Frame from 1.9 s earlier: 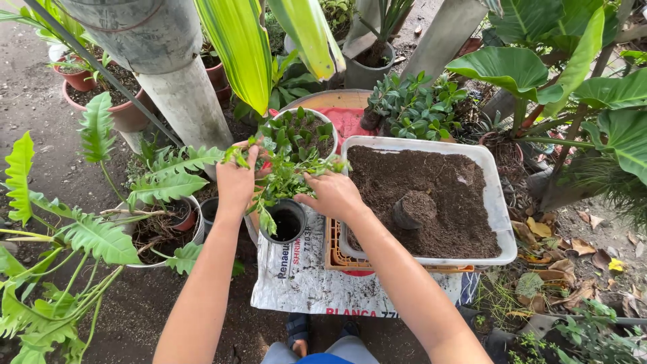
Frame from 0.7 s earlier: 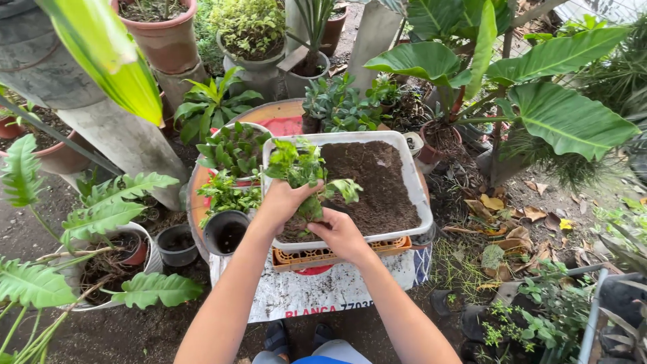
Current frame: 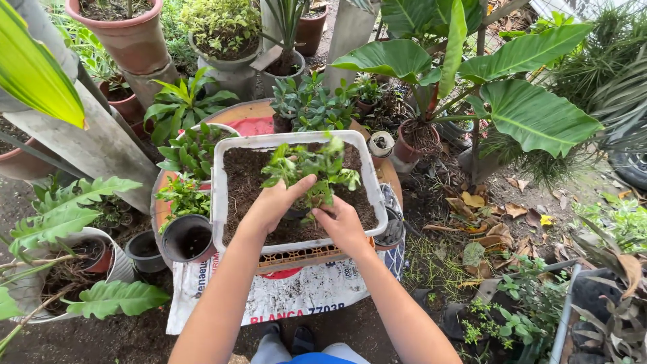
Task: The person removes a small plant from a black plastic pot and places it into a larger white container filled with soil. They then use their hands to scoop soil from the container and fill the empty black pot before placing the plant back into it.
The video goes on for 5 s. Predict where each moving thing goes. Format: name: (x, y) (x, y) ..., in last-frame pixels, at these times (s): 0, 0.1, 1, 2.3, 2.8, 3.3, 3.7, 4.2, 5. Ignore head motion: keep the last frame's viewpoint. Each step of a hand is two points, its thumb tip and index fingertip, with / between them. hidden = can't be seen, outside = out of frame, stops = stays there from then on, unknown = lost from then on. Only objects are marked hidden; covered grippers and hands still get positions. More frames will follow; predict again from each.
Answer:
bunch of leafy green plant cuttings: (311, 172) (304, 164) (311, 149) (304, 163) (303, 182) (298, 193) stops
left hand: (312, 181)/(310, 180) (322, 191)/(299, 173) (312, 161)/(311, 151) (302, 177)/(301, 169) (297, 192)/(290, 181) (274, 198)/(278, 192) (279, 197)/(284, 190) (279, 194)/(281, 191) (272, 197)/(276, 191)
right hand: (313, 211)/(311, 198) (313, 213)/(310, 209) (302, 181)/(305, 168) (299, 195)/(300, 184) (306, 202)/(307, 190) (306, 199)/(302, 186) (307, 200)/(299, 184) (303, 197)/(298, 177) (319, 199)/(314, 190)

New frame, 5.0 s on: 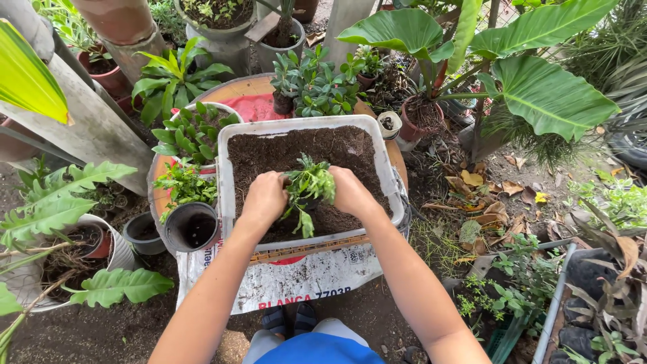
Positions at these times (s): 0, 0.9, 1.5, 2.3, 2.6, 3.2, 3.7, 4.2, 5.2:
bunch of leafy green plant cuttings: (308, 188) (313, 181) (317, 175) (319, 175) (315, 175) (315, 184) (310, 185) (313, 175) (314, 182)
left hand: (281, 189)/(285, 183) (292, 192)/(288, 184) (294, 186)/(292, 181) (295, 187)/(288, 184) (290, 188)/(284, 187) (297, 195)/(288, 188) (289, 190)/(286, 176) (292, 185)/(291, 182) (296, 190)/(288, 178)
right hand: (331, 191)/(326, 181) (312, 216)/(321, 208) (324, 224)/(317, 214) (306, 222)/(304, 215) (308, 232)/(302, 231) (330, 174)/(321, 164) (312, 180)/(294, 174) (320, 181)/(314, 172) (313, 196)/(313, 176)

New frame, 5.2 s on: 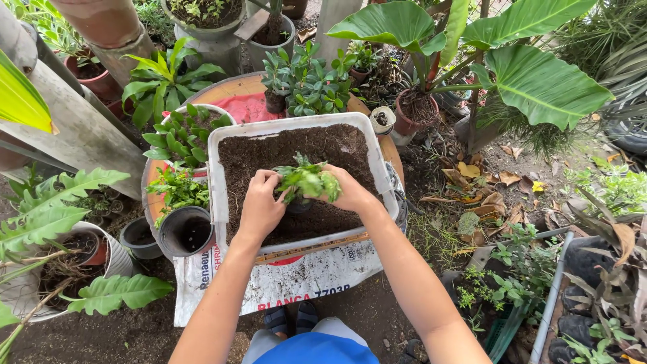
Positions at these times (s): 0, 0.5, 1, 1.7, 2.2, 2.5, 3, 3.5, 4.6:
left hand: (289, 192)/(281, 180) (282, 197)/(285, 185) (283, 187)/(285, 181) (278, 191)/(279, 183) (274, 185)/(273, 178) (278, 188)/(275, 190) (282, 195)/(277, 196) (278, 193)/(282, 192) (276, 199)/(277, 197)
right hand: (306, 196)/(305, 176) (305, 198)/(304, 183) (305, 190)/(301, 181) (315, 184)/(310, 176) (320, 181)/(318, 176) (314, 183)/(318, 185) (320, 189)/(317, 186) (310, 180)/(311, 182) (316, 191)/(317, 192)

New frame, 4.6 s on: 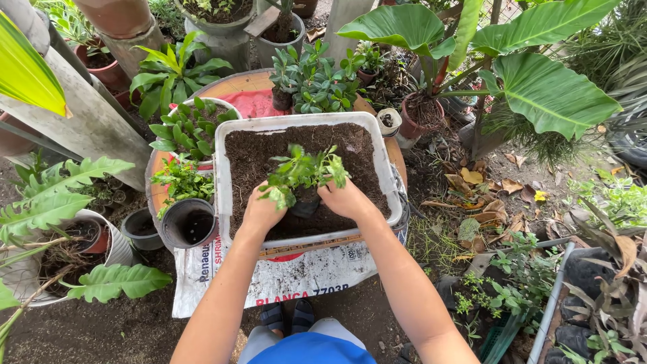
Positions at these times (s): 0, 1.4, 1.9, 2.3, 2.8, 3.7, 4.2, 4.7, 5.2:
bunch of leafy green plant cuttings: (304, 173) (305, 187) (306, 192) (299, 203) (295, 209) (298, 215) (296, 200) (321, 163) (310, 188)
left hand: (282, 195)/(282, 194) (301, 194)/(299, 185) (313, 202)/(313, 181) (307, 186)/(303, 185) (301, 180)/(301, 188) (301, 189)/(299, 193) (301, 188)/(298, 179) (319, 178)/(316, 170) (298, 188)/(292, 172)
right hand: (321, 190)/(323, 191) (316, 193)/(313, 178) (311, 193)/(310, 176) (336, 191)/(330, 182) (341, 216)/(333, 209) (309, 189)/(300, 185) (316, 180)/(309, 176) (323, 192)/(321, 179) (321, 195)/(323, 180)

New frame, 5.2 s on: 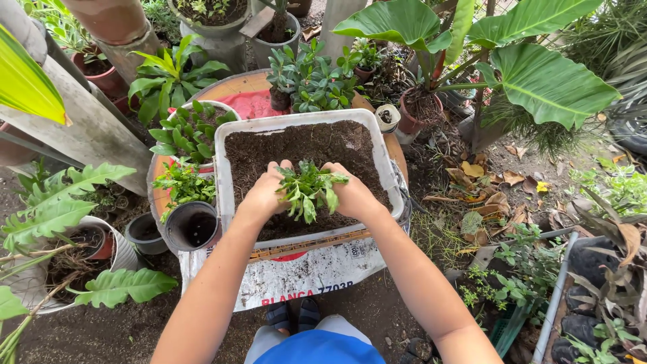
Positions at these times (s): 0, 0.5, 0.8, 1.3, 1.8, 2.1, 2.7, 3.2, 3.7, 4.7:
bunch of leafy green plant cuttings: (308, 188) (313, 188) (314, 179) (312, 170) (305, 181) (303, 182) (299, 187) (304, 192) stops
left hand: (297, 188)/(290, 172) (294, 198)/(299, 187) (300, 192)/(302, 182) (301, 194)/(300, 180) (283, 195)/(288, 192) (296, 198)/(293, 186) (273, 192)/(271, 183) (283, 210)/(288, 192) (295, 204)/(294, 183) (279, 201)/(281, 191)
right hand: (320, 195)/(321, 180) (320, 196)/(314, 187) (319, 188)/(314, 183) (313, 189)/(309, 183) (320, 187)/(317, 179) (313, 197)/(312, 187) (325, 187)/(323, 168) (302, 220)/(302, 182) (301, 211)/(302, 170) (304, 213)/(305, 185)

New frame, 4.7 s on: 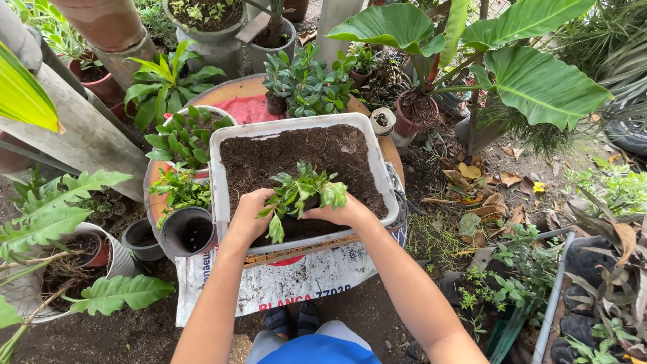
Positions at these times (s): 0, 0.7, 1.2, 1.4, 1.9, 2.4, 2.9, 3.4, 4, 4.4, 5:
bunch of leafy green plant cuttings: (302, 193) (305, 199) (304, 197) (303, 190) (306, 197) (308, 201) (298, 196) (350, 180) (384, 132) (373, 86) (341, 121)
small black plastic pot filled with soil: (300, 206) (300, 209) (301, 211) (302, 209) (299, 212) (301, 212) (307, 208) (357, 195) (380, 178) (392, 127) (339, 139)
left hand: (278, 205)/(279, 195) (280, 204)/(276, 195) (283, 204)/(281, 194) (282, 203)/(280, 194) (276, 189)/(271, 195) (279, 194)/(273, 195) (276, 203)/(276, 199) (366, 210)/(336, 169) (400, 137)/(390, 128) (395, 89)/(381, 90) (334, 118)/(332, 117)
right hand: (303, 217)/(303, 189) (319, 190)/(326, 189) (317, 196)/(322, 201) (317, 191)/(321, 197) (323, 199)/(324, 197) (317, 195)/(318, 198) (320, 203)/(316, 200) (369, 189)/(368, 187) (393, 175)/(390, 179) (401, 125)/(402, 133) (344, 138)/(345, 141)

